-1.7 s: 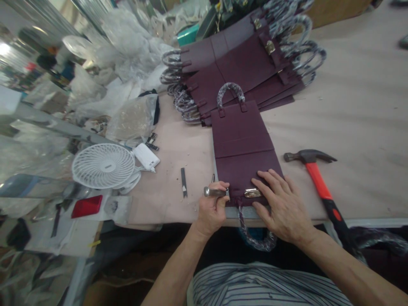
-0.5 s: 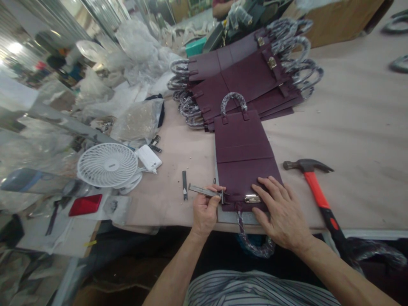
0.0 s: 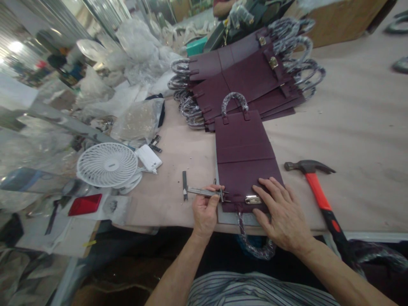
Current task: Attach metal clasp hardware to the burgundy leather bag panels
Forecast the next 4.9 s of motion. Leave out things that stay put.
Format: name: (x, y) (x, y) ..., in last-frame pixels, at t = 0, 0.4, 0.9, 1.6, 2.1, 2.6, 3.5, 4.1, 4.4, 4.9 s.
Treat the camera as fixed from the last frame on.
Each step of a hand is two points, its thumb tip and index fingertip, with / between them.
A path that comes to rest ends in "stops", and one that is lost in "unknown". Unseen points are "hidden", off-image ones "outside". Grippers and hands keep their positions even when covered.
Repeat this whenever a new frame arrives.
burgundy leather bag panel with wrapped handles: (245, 160) (245, 160) (245, 160) (245, 160) (250, 168) (255, 179) (254, 178) (246, 173) (245, 171) (244, 171)
silver two-pronged punch tool: (205, 192) (206, 192) (213, 198) (198, 201) (199, 209) (208, 204) (213, 198) (206, 204) stops
left hand: (216, 194)/(214, 192) (218, 195)/(216, 193) (224, 199)/(223, 196) (208, 202)/(207, 201) (211, 213)/(210, 210) (219, 207)/(217, 203) (224, 201)/(222, 199) (216, 212)/(216, 206) (212, 212)/(212, 206) (216, 213)/(215, 209)
right hand: (256, 206)/(253, 188) (256, 207)/(253, 188) (256, 206)/(252, 188) (281, 222)/(268, 206) (284, 226)/(294, 207) (287, 260)/(276, 252) (244, 243)/(245, 237) (240, 234)/(239, 236) (238, 230)/(236, 233) (237, 231)/(234, 227)

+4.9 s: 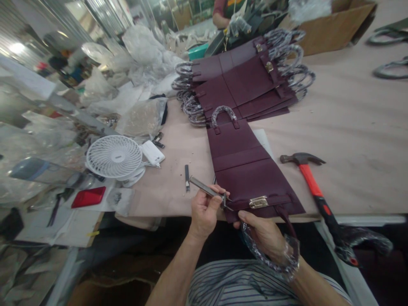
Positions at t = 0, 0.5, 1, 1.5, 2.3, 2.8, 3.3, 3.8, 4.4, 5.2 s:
burgundy leather bag panel with wrapped handles: (244, 162) (239, 149) (239, 152) stops
claw hammer with orange and black handle: (311, 183) (311, 183) (311, 183) (311, 183) (314, 181) (349, 165) (283, 191) (311, 164) (311, 167) (311, 167)
silver two-pronged punch tool: (207, 189) (215, 168) (221, 179) (225, 182) (228, 182) (232, 180) (235, 183) (233, 182) (228, 181) (239, 164)
left hand: (219, 195)/(218, 193) (226, 175)/(226, 173) (229, 185)/(230, 182) (231, 187)/(233, 185) (233, 187)/(235, 184) (233, 188)/(238, 187) (234, 189)/(239, 186) (234, 189)/(238, 185) (232, 185)/(235, 181) (255, 169)/(255, 168)
right hand: (239, 210)/(236, 210) (234, 188)/(235, 189) (268, 229)/(262, 224) (302, 237)/(295, 232) (317, 199)/(316, 202) (342, 208)/(340, 211) (320, 216)/(333, 220) (320, 177)/(319, 185) (274, 184)/(283, 184) (282, 182)/(280, 181)

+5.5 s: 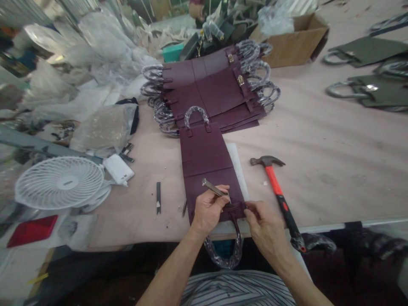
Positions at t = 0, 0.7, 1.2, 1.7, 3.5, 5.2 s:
claw hammer with orange and black handle: (274, 181) (274, 181) (274, 181) (274, 181) (350, 189) (318, 217)
silver two-pronged punch tool: (215, 190) (220, 192) (220, 192) (232, 204) (238, 200) (241, 201)
left hand: (227, 196)/(227, 193) (231, 200)/(232, 196) (231, 200)/(232, 196) (238, 207)/(240, 205) (239, 208)/(241, 209) (239, 207)/(241, 209)
right hand: (249, 209)/(245, 207) (253, 209)/(249, 208) (263, 216)/(258, 214) (293, 233)/(287, 229) (385, 253)/(363, 258) (362, 277)/(366, 276)

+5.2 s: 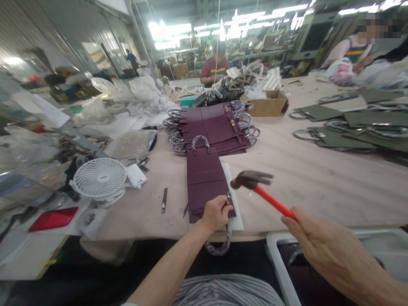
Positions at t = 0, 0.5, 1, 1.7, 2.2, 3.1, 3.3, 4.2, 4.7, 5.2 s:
claw hammer with orange and black handle: (275, 203) (262, 188) (263, 193) stops
silver two-pronged punch tool: (229, 199) (229, 198) (180, 179) (151, 203) stops
flat dark steel chisel punch: (164, 200) (164, 200) (164, 200) (164, 200) (164, 200) (164, 200) (164, 200) (164, 200) (160, 197) (177, 198)
left hand: (228, 206)/(229, 207) (230, 206)/(231, 205) (185, 185)/(183, 192) (204, 212)/(203, 211) (192, 219)/(200, 221) (190, 224)/(201, 222) (193, 222)/(204, 216) (170, 201)/(169, 197) (166, 199)/(162, 203) (182, 201)/(179, 197)
right hand: (280, 214)/(291, 224) (254, 202)/(253, 194) (230, 213)/(226, 203) (229, 207)/(220, 208) (233, 209)/(225, 215) (230, 214)/(221, 210) (230, 214)/(221, 208) (230, 214)/(224, 202) stops

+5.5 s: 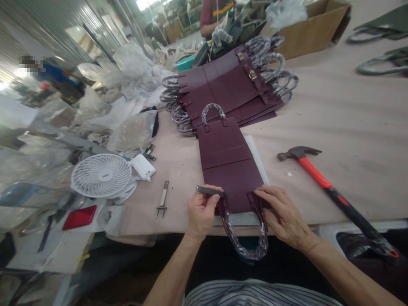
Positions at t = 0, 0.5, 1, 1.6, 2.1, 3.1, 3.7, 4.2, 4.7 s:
flat dark steel chisel punch: (210, 191) (217, 198) (221, 199) (226, 197) (227, 197) (225, 197) (228, 196) (230, 195) (231, 195)
left hand: (218, 194)/(216, 190) (223, 201)/(223, 197) (227, 201)/(228, 198) (229, 199)/(233, 197) (230, 200)/(233, 198) (229, 199)/(232, 198) (230, 199)/(234, 198) stops
right hand: (267, 207)/(254, 193) (266, 207)/(254, 193) (265, 207)/(252, 192) (266, 208)/(253, 193) (320, 192)/(314, 179) (325, 194)/(327, 183) (322, 192)/(324, 192) (314, 187)/(317, 198) (320, 188)/(322, 198)

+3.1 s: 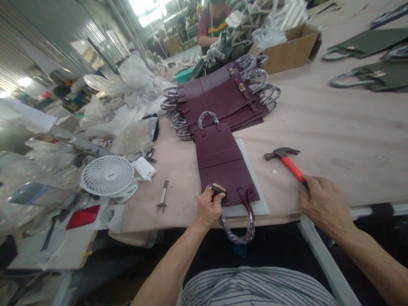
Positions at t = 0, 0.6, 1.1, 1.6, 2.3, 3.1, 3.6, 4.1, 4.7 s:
claw hammer with orange and black handle: (294, 169) (295, 171) (291, 172) (294, 166) (283, 174) (273, 165) (268, 182) (270, 193) (280, 166)
right hand: (302, 186)/(303, 178) (300, 186)/(302, 186) (290, 180)/(293, 188) (292, 179)/(295, 187) (285, 187)/(291, 201) (280, 183)/(288, 197) (275, 202)/(287, 212) (282, 212)/(297, 221) (291, 184)/(302, 197)

